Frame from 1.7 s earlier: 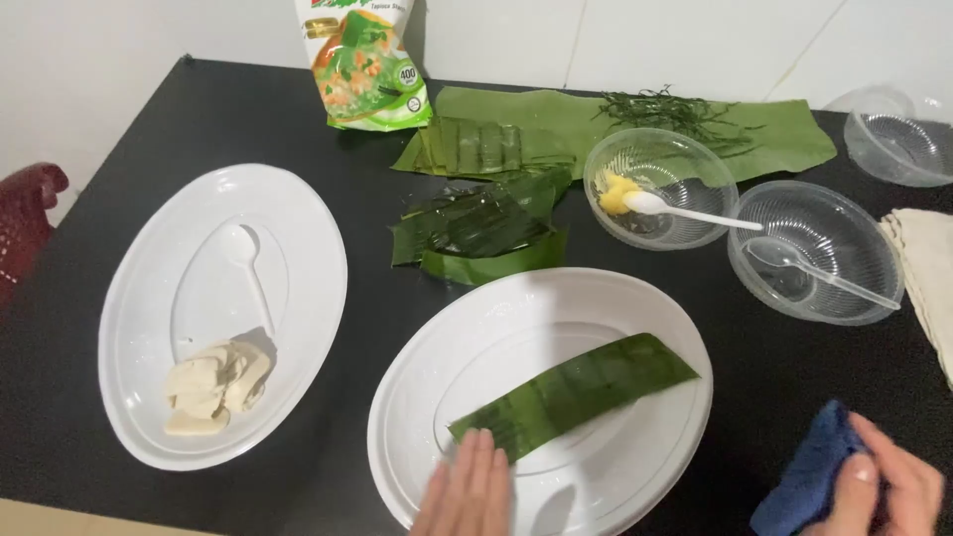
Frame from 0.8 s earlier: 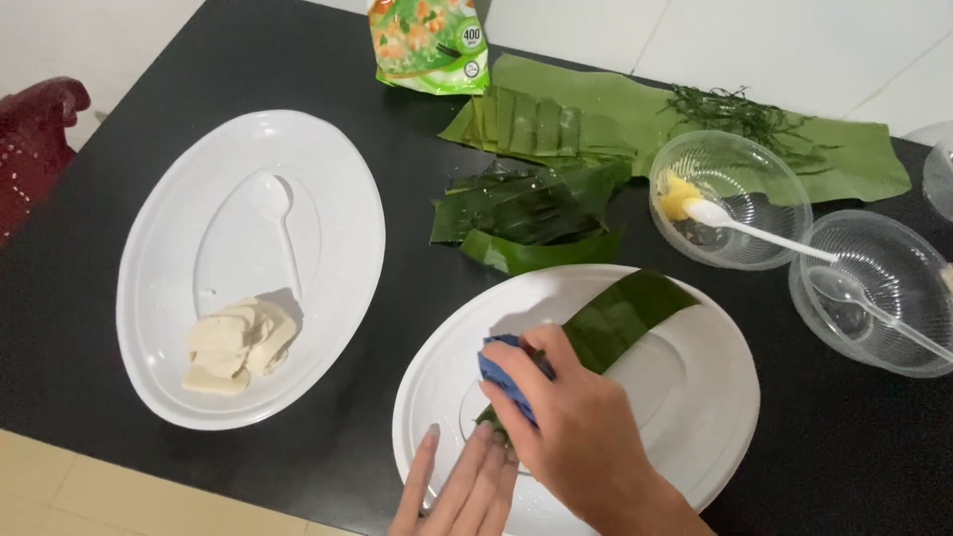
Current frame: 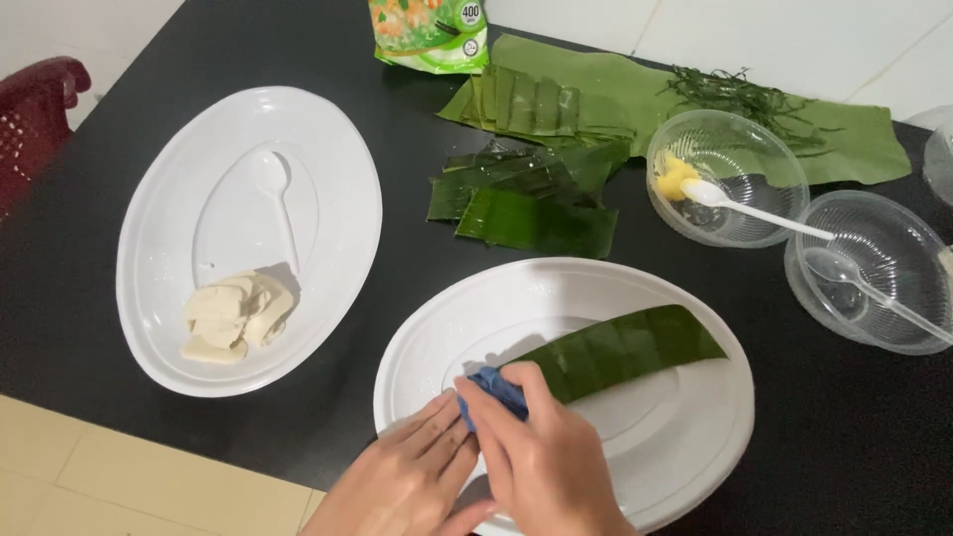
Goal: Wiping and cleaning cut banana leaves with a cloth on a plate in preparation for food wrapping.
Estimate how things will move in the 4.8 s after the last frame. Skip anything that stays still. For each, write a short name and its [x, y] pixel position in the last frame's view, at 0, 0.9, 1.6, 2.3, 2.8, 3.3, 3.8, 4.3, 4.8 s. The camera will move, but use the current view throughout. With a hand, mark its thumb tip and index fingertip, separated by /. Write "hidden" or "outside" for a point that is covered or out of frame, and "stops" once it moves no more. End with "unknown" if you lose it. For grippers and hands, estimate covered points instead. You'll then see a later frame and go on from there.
blue cloth: [493, 395] [560, 378] [598, 364] [525, 391] [688, 368] [580, 405] [688, 387] [818, 523] [810, 524]
long banana leaf strip: [603, 356] [590, 358] [585, 385] [570, 386] [547, 400] [526, 386] [530, 388] [557, 394] [594, 427]
left hand: [507, 501]/[479, 429] [522, 493]/[482, 428] [506, 484]/[488, 416] [511, 455]/[501, 429] [480, 446]/[478, 432] outside/[468, 413] [555, 527]/[467, 415] [479, 421]/[447, 360] [528, 445]/[542, 434]
right hand: [484, 416]/[462, 381] [535, 397]/[525, 376] [573, 380]/[563, 360] [509, 406]/[495, 381] [664, 384]/[663, 360] [557, 430]/[547, 393] [657, 412]/[649, 384] [806, 447]/[793, 421] [809, 470]/[804, 477]

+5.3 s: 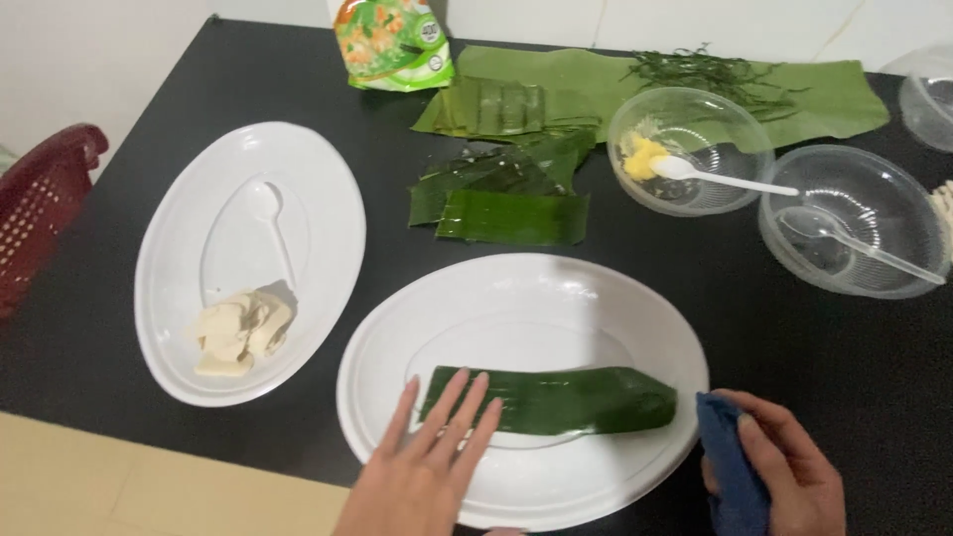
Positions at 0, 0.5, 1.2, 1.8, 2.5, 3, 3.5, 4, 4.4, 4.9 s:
blue cloth: [731, 465] [734, 458] [729, 394] [566, 349] [578, 360] [771, 329] [714, 330] [812, 454] [803, 444] [797, 429]
long banana leaf strip: [548, 400] [576, 376] [565, 377] [545, 370] [556, 376] [586, 377] [583, 375] [607, 372] [610, 359] [538, 74]
left hand: outside/[502, 400] [573, 516]/[512, 394] [556, 534]/[486, 401] [465, 423]/[468, 406] [486, 417]/[481, 408] [488, 442]/[485, 419] [575, 508]/[493, 414] [554, 417]/[543, 337] [556, 403]/[543, 356] [490, 29]/[505, 10]
right hand: [740, 421]/[721, 396] [744, 429]/[732, 369] [738, 343]/[745, 327] [551, 378]/[535, 340] [561, 387]/[543, 351] [756, 322]/[744, 301] [689, 349]/[686, 326] [829, 406]/[839, 396] [824, 410]/[836, 393] [815, 412]/[816, 396]

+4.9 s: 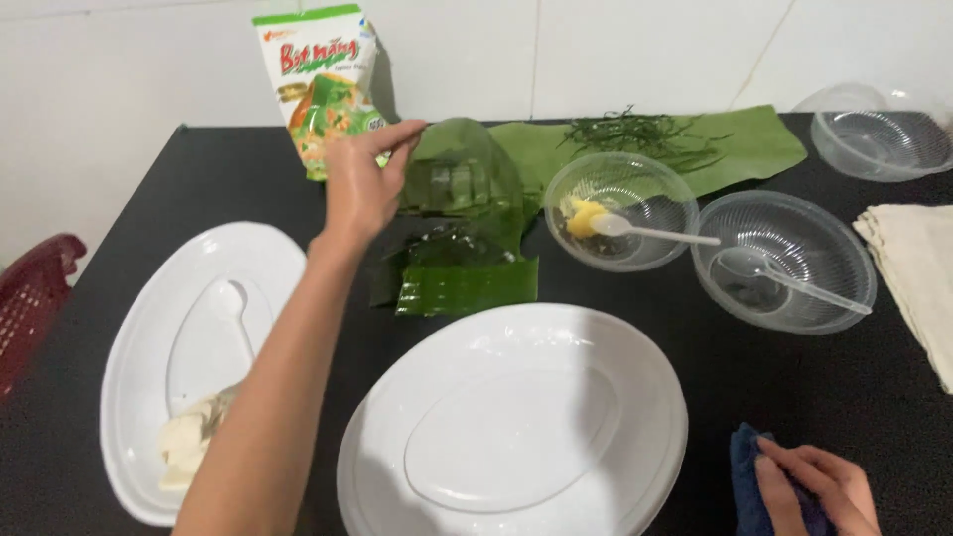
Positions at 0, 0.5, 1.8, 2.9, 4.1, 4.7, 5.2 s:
blue cloth: [752, 479] [743, 461] [743, 488] [738, 504] [538, 517] [663, 497] [447, 452]
long banana leaf strip: [462, 171] [482, 171] [466, 181] stops
bright green banana leaf strip: [468, 287] [468, 287] [483, 263] [541, 451] [512, 445] [507, 442] [525, 425]
short dark banana leaf piece: hidden hidden hidden [455, 411] [374, 274] [434, 280] [434, 280]
left hand: [411, 140]/[423, 123] [419, 193]/[441, 181] [422, 275]/[425, 284] [467, 481]/[394, 470] [360, 298]/[366, 294] [459, 489]/[441, 400] [457, 516]/[451, 497]
right hand: [765, 460]/[765, 444] [761, 464]/[759, 451] [751, 462]/[756, 443] [755, 459]/[754, 451] [525, 518]/[502, 451] [662, 447]/[644, 421] [452, 475]/[433, 453]

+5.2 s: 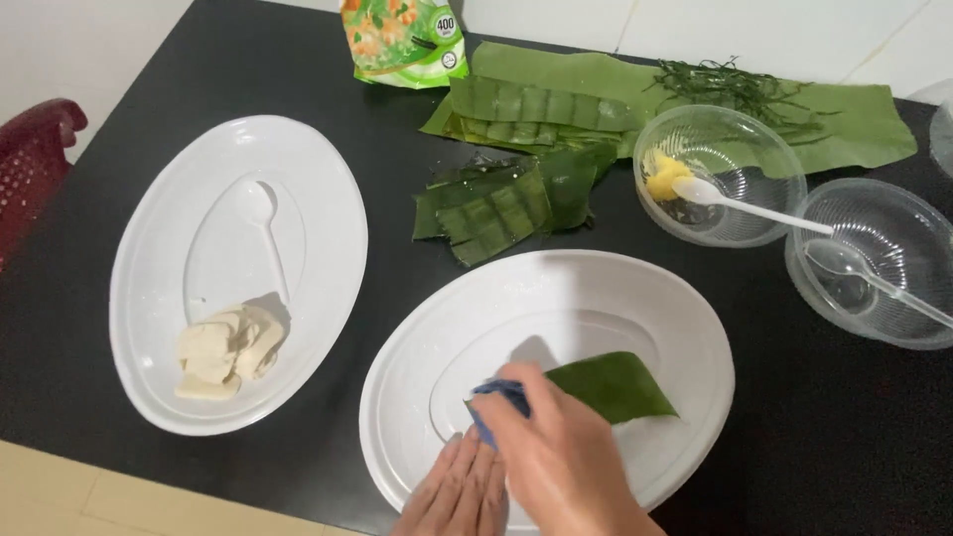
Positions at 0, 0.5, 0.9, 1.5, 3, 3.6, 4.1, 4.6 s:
blue cloth: [499, 405] [668, 353] [573, 379] [801, 482] [817, 505] [798, 485] [784, 460] [808, 458]
bright green banana leaf strip: [588, 390] [566, 406] [541, 411] [591, 410] [606, 385] [590, 381] [602, 391] [577, 384]
white oval plate: [546, 393] [546, 393] [546, 393] [546, 393] [546, 393] [546, 393] [546, 393] [572, 392]
left hand: [504, 473]/[499, 453] [498, 473]/[505, 449] [496, 475]/[502, 454] [552, 462]/[514, 423] [509, 386]/[560, 418] [549, 502]/[509, 397] outside/[539, 424] [556, 518]/[505, 414]
right hand: [502, 430]/[485, 404] [655, 354]/[663, 362] [556, 396]/[556, 400] [810, 430]/[818, 433] [829, 462]/[832, 453] [768, 459]/[796, 436] [746, 462]/[726, 435] [810, 422]/[803, 399]

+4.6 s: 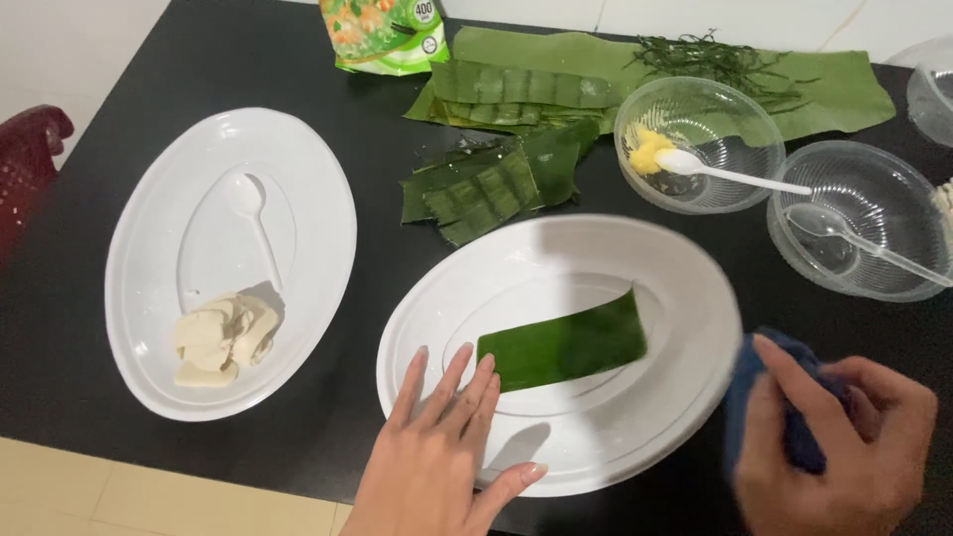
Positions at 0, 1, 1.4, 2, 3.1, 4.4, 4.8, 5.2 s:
blue cloth: [782, 399] [669, 342] [637, 325] [774, 446] [758, 416] [765, 451] [759, 448] [758, 449]
bright green banana leaf strip: [561, 345] [535, 349] [558, 345] [574, 343] [530, 46] [517, 87] stops
short dark banana leaf piece: [482, 198] [482, 198] [482, 198] [482, 198] [482, 198] [573, 120] [574, 321] [605, 338]
left hand: [544, 471]/[493, 379] [558, 482]/[484, 372] [563, 485]/[490, 375] [533, 390]/[512, 310] [453, 71]/[495, 69] [526, 89]/[528, 80] [511, 318]/[504, 311] [582, 525]/[534, 398]
right hand: [783, 366]/[774, 343] [591, 325]/[576, 303] [635, 331]/[627, 326] [778, 411]/[785, 392] [759, 403]/[758, 383] [771, 417]/[767, 394] [759, 416]/[758, 392] [760, 414]/[760, 394]

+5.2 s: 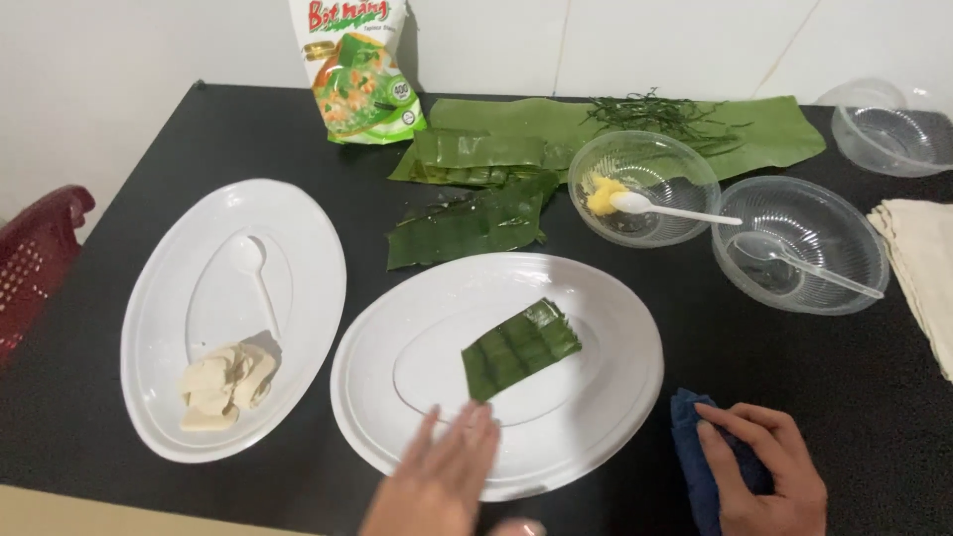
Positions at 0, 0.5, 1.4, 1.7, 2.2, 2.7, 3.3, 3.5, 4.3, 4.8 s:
blue cloth: [703, 456] [707, 459] [595, 315] [502, 378] [697, 406] [735, 462] [735, 461] [735, 457] [605, 333] [611, 350]
short dark banana leaf piece: [520, 348] [520, 348] [525, 374] [547, 356] [540, 371] [547, 370] [528, 376] [517, 378] [513, 378] [525, 375]
left hand: [537, 529]/[498, 420] [559, 517]/[513, 411] [494, 480]/[490, 431] [486, 473]/[487, 438] [504, 426]/[500, 430] [499, 390]/[496, 370] [487, 429]/[492, 395] [514, 494]/[482, 393] [545, 519]/[470, 405] [561, 511]/[479, 404]
right hand: [702, 423]/[701, 404] [709, 426]/[711, 406] [577, 336]/[579, 329] [490, 388]/[487, 365] [696, 364]/[700, 338] [743, 418]/[748, 405] [738, 421]/[747, 407] [752, 421]/[755, 412] [593, 344]/[588, 338] [598, 374]/[587, 348]

